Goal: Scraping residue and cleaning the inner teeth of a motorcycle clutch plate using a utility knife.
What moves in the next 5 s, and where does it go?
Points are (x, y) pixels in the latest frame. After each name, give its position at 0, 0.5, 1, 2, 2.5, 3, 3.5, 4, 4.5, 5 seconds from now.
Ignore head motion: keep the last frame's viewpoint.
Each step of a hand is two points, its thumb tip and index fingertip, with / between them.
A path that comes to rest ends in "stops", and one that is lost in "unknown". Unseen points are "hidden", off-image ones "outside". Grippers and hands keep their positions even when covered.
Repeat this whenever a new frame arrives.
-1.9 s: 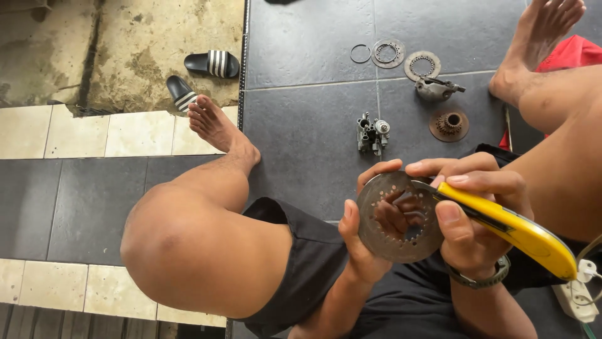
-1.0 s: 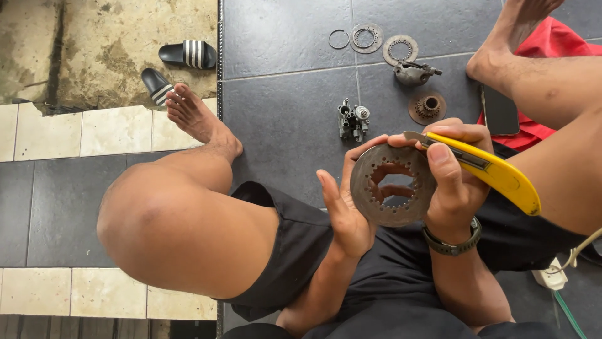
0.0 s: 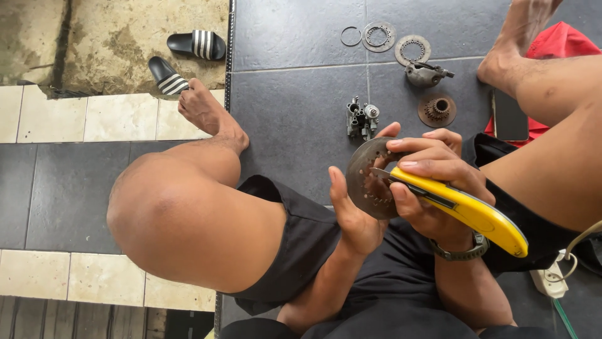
dark toothed clutch plate: (384, 178) (379, 178) (381, 180) (407, 188) (404, 194) (403, 220) (391, 220) (384, 207) (414, 152) (377, 128)
yellow utility knife: (461, 206) (450, 199) (451, 204) (514, 170) (513, 186) (537, 229) (530, 232) (515, 222) (545, 169) (596, 127)
left hand: (332, 167)/(391, 127) (338, 166)/(382, 123) (346, 169)/(387, 125) (365, 164)/(386, 143) (366, 171)/(383, 150) (361, 196)/(413, 159) (348, 200)/(396, 157) (342, 192)/(378, 147) (349, 125)/(399, 85) (283, 116)/(361, 48)
right hand: (389, 185)/(410, 170) (383, 179)/(398, 168) (384, 180)/(402, 169) (460, 149)/(466, 131) (453, 154)/(457, 140) (461, 198)/(484, 173) (465, 199)/(485, 181) (452, 194)/(467, 174) (469, 133)/(488, 109) (501, 75)/(500, 52)

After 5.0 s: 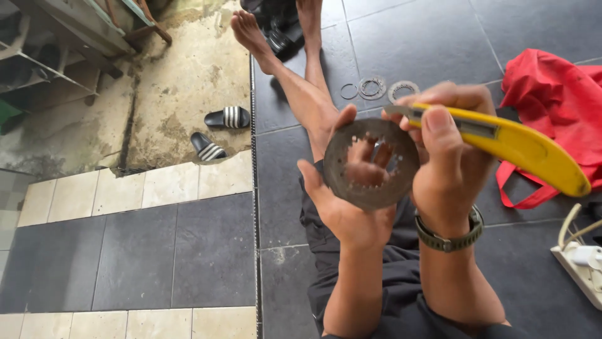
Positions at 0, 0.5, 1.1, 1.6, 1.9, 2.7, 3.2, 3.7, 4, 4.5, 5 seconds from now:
dark toothed clutch plate: (371, 163) (346, 179) (372, 176) (392, 173) (394, 176) (380, 186) (380, 184) (369, 183) (365, 181) (363, 185) (352, 188)
yellow utility knife: (503, 140) (476, 165) (489, 159) (497, 132) (498, 141) (465, 185) (471, 180) (500, 159) (497, 158) (498, 155) (491, 168)
left hand: (300, 162)/(349, 111) (288, 176)/(324, 121) (326, 171)/(345, 123) (314, 177)/(365, 129) (319, 174)/(368, 132) (334, 176)/(376, 141) (329, 171)/(372, 128) (314, 174)/(353, 126) (306, 175)/(349, 124) (301, 179)/(346, 126) (292, 184)/(336, 130)
right hand: (434, 117)/(431, 103) (413, 156)/(415, 137) (425, 148)/(425, 131) (453, 123)/(435, 119) (439, 135)/(432, 126) (380, 189)/(392, 169) (390, 172)/(409, 152) (448, 143)/(458, 127) (444, 143)/(456, 125) (443, 148)/(449, 132) (419, 180)/(430, 156)

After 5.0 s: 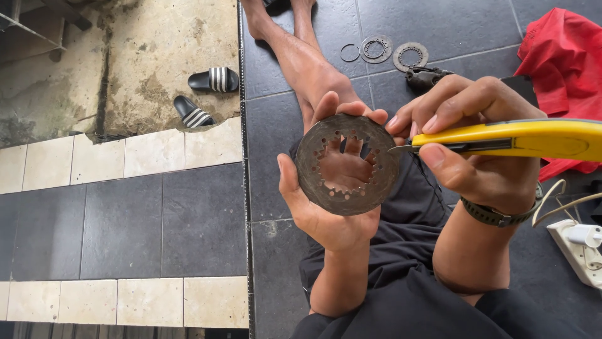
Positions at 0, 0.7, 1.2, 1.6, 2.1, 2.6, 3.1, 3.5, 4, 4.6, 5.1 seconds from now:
dark toothed clutch plate: (347, 164) (346, 166) (340, 169) (336, 177) (336, 206) (338, 206) (340, 202) (344, 200) stops
yellow utility knife: (513, 139) (502, 163) (502, 171) (495, 179) (485, 220) (480, 236) (483, 233) stops
left hand: (279, 159)/(330, 95) (280, 160)/(330, 104) (273, 164)/(322, 109) (270, 174)/(318, 121) (274, 206)/(317, 155) (278, 202)/(323, 153) (281, 196)/(329, 148) (285, 188)/(338, 143) (288, 187)/(342, 142) stops
right hand: (425, 154)/(439, 126) (408, 173)/(428, 148) (400, 172)/(423, 152) (394, 179)/(416, 160) (391, 209)/(411, 194) (389, 208)/(414, 198) (388, 209)/(410, 196) (393, 217)/(401, 197) stops

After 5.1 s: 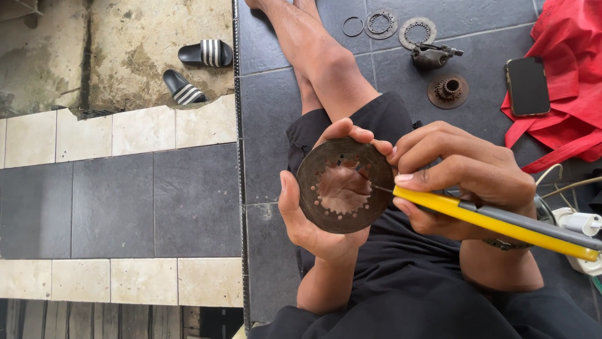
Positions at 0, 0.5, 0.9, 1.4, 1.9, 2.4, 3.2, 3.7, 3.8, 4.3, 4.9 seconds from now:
dark toothed clutch plate: (345, 186) (346, 185) (346, 185) (346, 184) (346, 185) (344, 182) (341, 174) (345, 176) (347, 176) (349, 176) (377, 165)
yellow utility knife: (494, 220) (496, 219) (500, 222) (498, 219) (498, 220) (494, 243) (513, 239) (515, 216) (515, 214) (516, 206) (519, 187)
left hand: (284, 172)/(345, 124) (285, 171)/(346, 124) (284, 171)/(347, 124) (285, 171)/(347, 123) (285, 171)/(348, 125) (282, 167)/(341, 118) (280, 161)/(337, 110) (285, 159)/(344, 112) (286, 159)/(345, 112) (288, 160)/(350, 111) (325, 151)/(358, 101)
right hand: (396, 204)/(405, 188) (397, 200)/(405, 185) (399, 203)/(410, 188) (397, 204)/(406, 186) (397, 205)/(408, 191) (413, 185)/(398, 177) (429, 195)/(409, 177) (426, 179)/(450, 160) (429, 176)/(452, 160) (436, 166)/(463, 150) (446, 155)/(475, 132)

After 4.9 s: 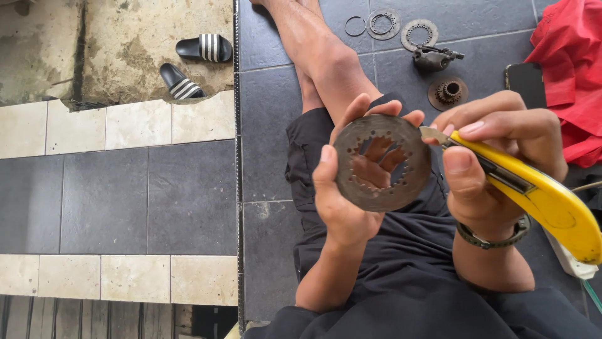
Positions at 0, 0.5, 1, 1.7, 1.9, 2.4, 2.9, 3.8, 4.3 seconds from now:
dark toothed clutch plate: (382, 163) (426, 166) (437, 165) (437, 168) (431, 171) (429, 177) (431, 172) (393, 168) (393, 169)
yellow utility knife: (527, 187) (562, 168) (579, 152) (576, 146) (566, 148) (556, 143) (558, 127) (479, 194) (479, 196)
left hand: (329, 148)/(364, 98) (368, 144)/(414, 104) (415, 193)/(419, 105) (396, 152)/(413, 115) (405, 155)/(410, 125) (395, 143)/(402, 143) (364, 160)/(405, 124) (327, 164)/(388, 108) (345, 159)/(391, 107)
right hand: (454, 154)/(483, 132) (539, 125)/(527, 110) (564, 113)/(545, 95) (560, 111)/(539, 93) (548, 117)/(528, 104) (529, 117)/(510, 107) (538, 94)/(515, 89) (390, 165)/(405, 153) (388, 165)/(403, 156)

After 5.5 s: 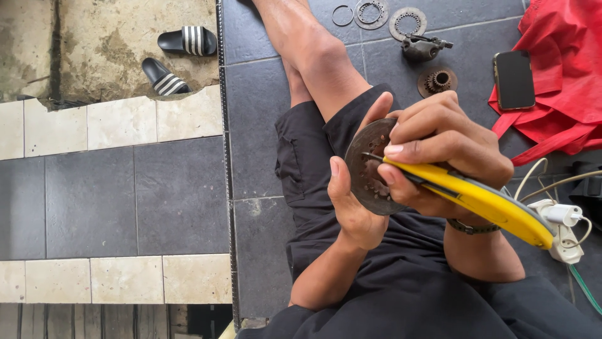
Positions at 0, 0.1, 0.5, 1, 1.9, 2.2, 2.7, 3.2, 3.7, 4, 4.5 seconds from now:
dark toothed clutch plate: (385, 167) (385, 167) (385, 169) (384, 169) (402, 176) (408, 179) (407, 172) (402, 170) (380, 160) (375, 159) (374, 162)
yellow utility knife: (470, 196) (472, 194) (473, 198) (476, 199) (541, 186) (548, 183) (539, 160) (533, 151) (521, 171) (483, 180) (456, 188)
left hand: (340, 160)/(382, 104) (337, 159)/(383, 104) (337, 161)/(384, 104) (337, 161)/(383, 106) (343, 169)/(378, 109) (370, 166)/(389, 117) (308, 158)/(385, 114) (329, 160)/(384, 114) (318, 151)/(365, 93) (325, 156)/(356, 100) (325, 162)/(380, 114)
right hand: (379, 169)/(395, 161) (380, 165)/(397, 157) (381, 171)/(395, 163) (383, 167)/(402, 162) (477, 159)/(493, 138) (488, 146)/(502, 127) (485, 130)/(492, 115) (484, 115)/(484, 102) (460, 128)/(507, 116) (414, 162)/(441, 134) (383, 166)/(391, 146)

